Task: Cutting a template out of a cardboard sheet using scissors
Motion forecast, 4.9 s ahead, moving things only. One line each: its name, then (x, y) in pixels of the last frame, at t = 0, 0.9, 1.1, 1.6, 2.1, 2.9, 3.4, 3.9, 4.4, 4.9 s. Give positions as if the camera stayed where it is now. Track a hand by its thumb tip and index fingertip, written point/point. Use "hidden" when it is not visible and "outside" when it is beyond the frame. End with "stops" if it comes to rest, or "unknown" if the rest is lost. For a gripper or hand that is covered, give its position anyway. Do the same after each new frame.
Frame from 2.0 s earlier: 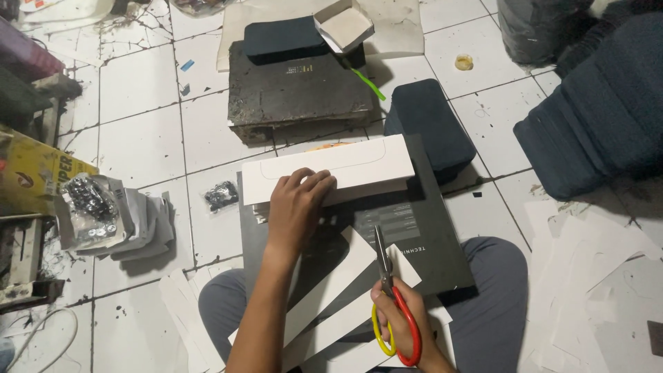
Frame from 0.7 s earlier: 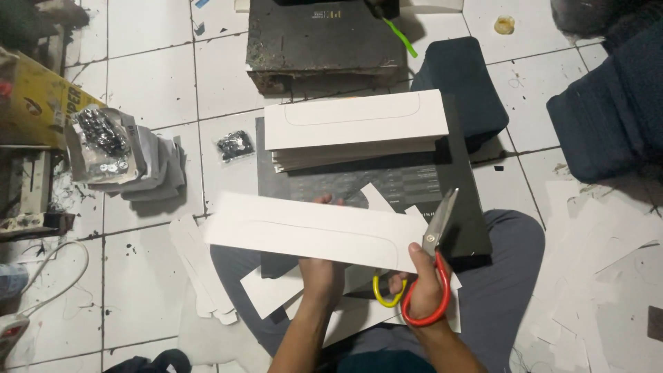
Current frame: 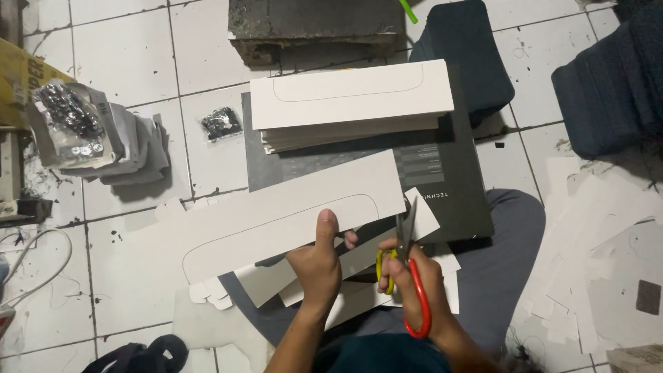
red and yellow handled scissors: (406, 261) (402, 263) (401, 263) (399, 263) (395, 265) (387, 260) (387, 260) (385, 263) (383, 266) (381, 269)
white cardboard sheet with traced template: (278, 220) (292, 238) (288, 238) (283, 231) (273, 217) (281, 201) (274, 190) (270, 176) (266, 163) (273, 151)
left hand: (330, 214)/(342, 237) (347, 229)/(364, 243) (345, 226)/(363, 246) (341, 223)/(357, 240) (337, 220)/(350, 239) (355, 224)/(353, 255) (354, 223)/(351, 241) (349, 224)/(341, 247) (342, 223)/(333, 246) (339, 224)/(331, 243)
right hand: (394, 260)/(377, 251) (389, 256)/(377, 253) (389, 258)/(377, 257) (388, 262)/(375, 263) (384, 262)/(373, 268) (380, 252)/(362, 256) (379, 253)/(362, 257) (376, 259)/(361, 262) (374, 265)/(360, 271) (372, 269)/(360, 276)

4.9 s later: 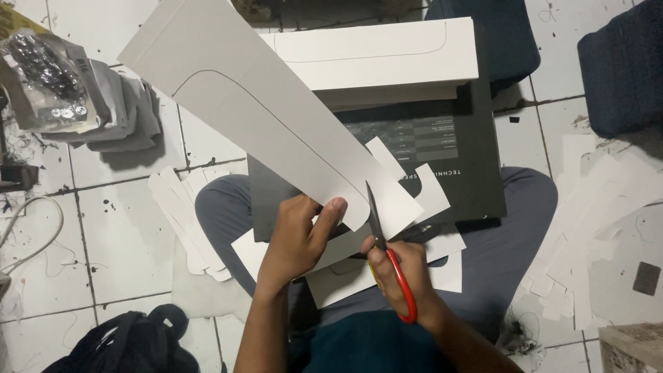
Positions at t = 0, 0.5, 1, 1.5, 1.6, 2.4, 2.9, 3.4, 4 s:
red and yellow handled scissors: (384, 251) (383, 252) (383, 252) (385, 254) (385, 254) (371, 266) (377, 255) (384, 246) (386, 246)
white cardboard sheet with traced template: (269, 122) (282, 116) (290, 112) (292, 115) (292, 115) (309, 107) (357, 104) (342, 124) (341, 127)
left hand: (342, 204)/(333, 224) (340, 203)/(326, 225) (338, 204)/(323, 227) (335, 205)/(321, 227) (336, 206)/(324, 226) (323, 177)/(318, 194) (330, 193)/(325, 198) (349, 200)/(342, 222) (351, 202)/(347, 224)
right hand: (376, 252)/(361, 257) (375, 255)/(362, 258) (371, 257)/(366, 265) (369, 257)/(376, 273) (369, 256)/(373, 270) (366, 273)/(340, 262) (382, 253)/(350, 261) (368, 247)/(367, 258) (373, 246)/(372, 255)

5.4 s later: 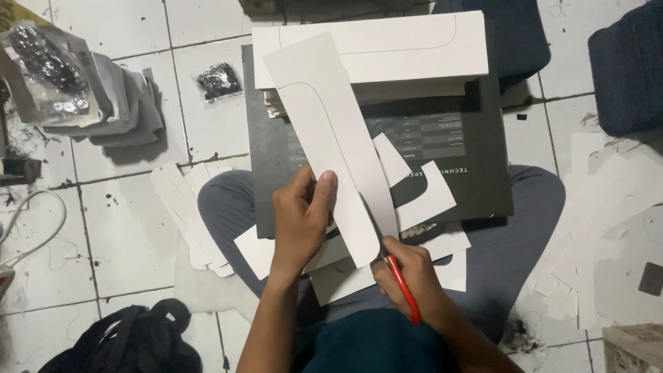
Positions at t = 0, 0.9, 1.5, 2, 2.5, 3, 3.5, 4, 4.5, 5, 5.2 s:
red and yellow handled scissors: (387, 256) (399, 251) (399, 251) (399, 266) (402, 249) (401, 250) (397, 267) (400, 243) (404, 240) stops
white cardboard sheet with traced template: (334, 145) (361, 158) (360, 163) (348, 186) (375, 206) (372, 206) (362, 216) (381, 235) (387, 243) (388, 254) (388, 253)
left hand: (332, 176)/(331, 198) (358, 197)/(347, 221) (359, 196)/(349, 223) (331, 176)/(336, 194) (358, 194)/(350, 219) (358, 194)/(351, 219) (339, 180)/(342, 204) (362, 193)/(367, 208) (372, 200)/(370, 218) (375, 205)/(373, 225) (375, 206)/(370, 229)
right hand: (373, 264)/(377, 270) (384, 252)/(379, 250) (381, 254)/(381, 255) (380, 268)/(381, 267) (379, 259)/(380, 245) (372, 261)/(380, 258) (367, 268)/(374, 264) (378, 250)/(380, 243) (385, 243)/(382, 237) (378, 248)/(379, 234) (396, 238)/(391, 236)

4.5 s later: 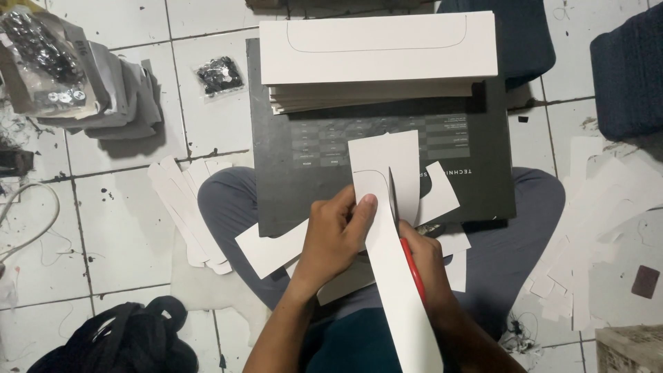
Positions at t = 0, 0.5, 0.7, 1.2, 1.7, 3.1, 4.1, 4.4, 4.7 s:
red and yellow handled scissors: (403, 240) (405, 240) (405, 240) (408, 240) (407, 244) (415, 238) stops
white cardboard sheet with traced template: (387, 243) (388, 254) (389, 254) (384, 254) (371, 257) (347, 246) (351, 268) (343, 270) (334, 267)
left hand: (373, 200)/(370, 218) (376, 205)/(373, 225) (376, 206)/(370, 229) (381, 209)/(364, 234) (378, 211)/(361, 235) (377, 224)/(381, 233) (397, 215)/(397, 231) stops
right hand: (384, 243)/(381, 237) (377, 248)/(379, 234) (395, 239)/(390, 236) (400, 242)/(389, 232) (393, 241)/(387, 253) (413, 229)/(385, 228) (410, 236)/(390, 246) stops

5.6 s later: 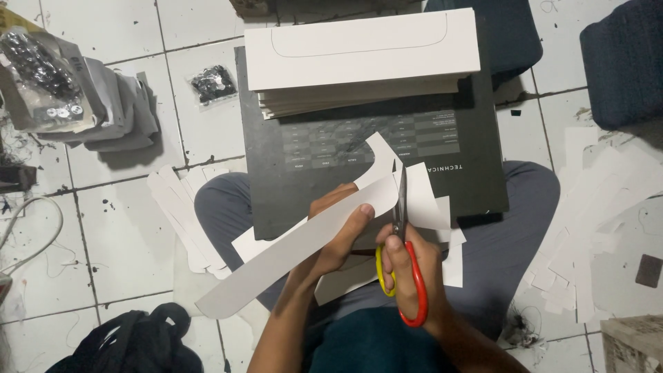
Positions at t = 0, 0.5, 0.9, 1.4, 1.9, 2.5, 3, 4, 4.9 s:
red and yellow handled scissors: (401, 243) (401, 243) (402, 240) (402, 241) (401, 239) (402, 241) (402, 242) (412, 234) (333, 269)
white cardboard sheet with traced template: (298, 247) (297, 245) (293, 260) (292, 258) (292, 261) (286, 252) (280, 245) (288, 220) (150, 225)
left hand: (368, 209)/(363, 227) (373, 196)/(378, 215) (378, 206)/(381, 226) (377, 205)/(379, 226) (376, 207)/(381, 225) (375, 206)/(375, 219) (370, 207)/(371, 223) (371, 224)/(370, 228) (191, 240)/(197, 253)
right hand: (392, 238)/(376, 246) (387, 240)/(374, 246) (389, 238)/(375, 239) (389, 238)/(377, 241) (388, 236)/(374, 236) (388, 239)/(377, 245) (388, 240)/(376, 249) (396, 236)/(388, 228) (313, 271)/(314, 275)

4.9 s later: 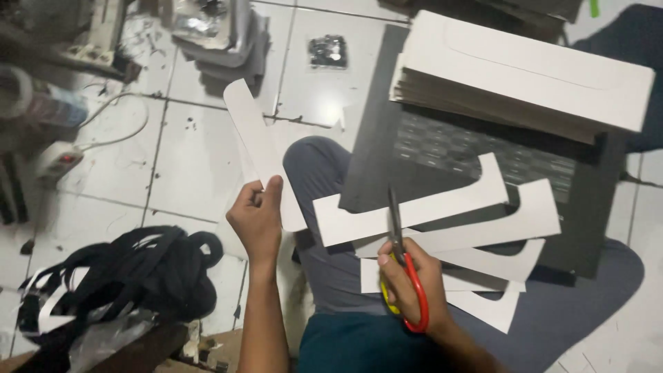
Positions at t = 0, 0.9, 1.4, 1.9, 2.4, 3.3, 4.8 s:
red and yellow handled scissors: (401, 261) (513, 287) (519, 296) (513, 291) (504, 278) (499, 245) (532, 251)
white cardboard sheet with traced template: (261, 150) (299, 164) stops
white cardboard sheet with traced template: (526, 70) (526, 70) (526, 70) (526, 70) (526, 70) (523, 89) (413, 227)
bunch of white cardboard offcuts: (456, 233) (471, 249) (455, 262) (455, 271) (447, 260) (521, 313) (521, 313)
left hand: (276, 180)/(274, 193) (469, 289)/(479, 271) (481, 309)/(498, 283) (446, 297)/(451, 272) (453, 300)/(466, 279) (507, 115)/(524, 91) (447, 204)/(442, 184)
right hand: (382, 255)/(377, 259) (492, 283)/(489, 269) (500, 293)/(492, 279) (494, 286)/(486, 273) (484, 275)/(477, 263) (483, 239)/(473, 238) (545, 247)/(513, 218)

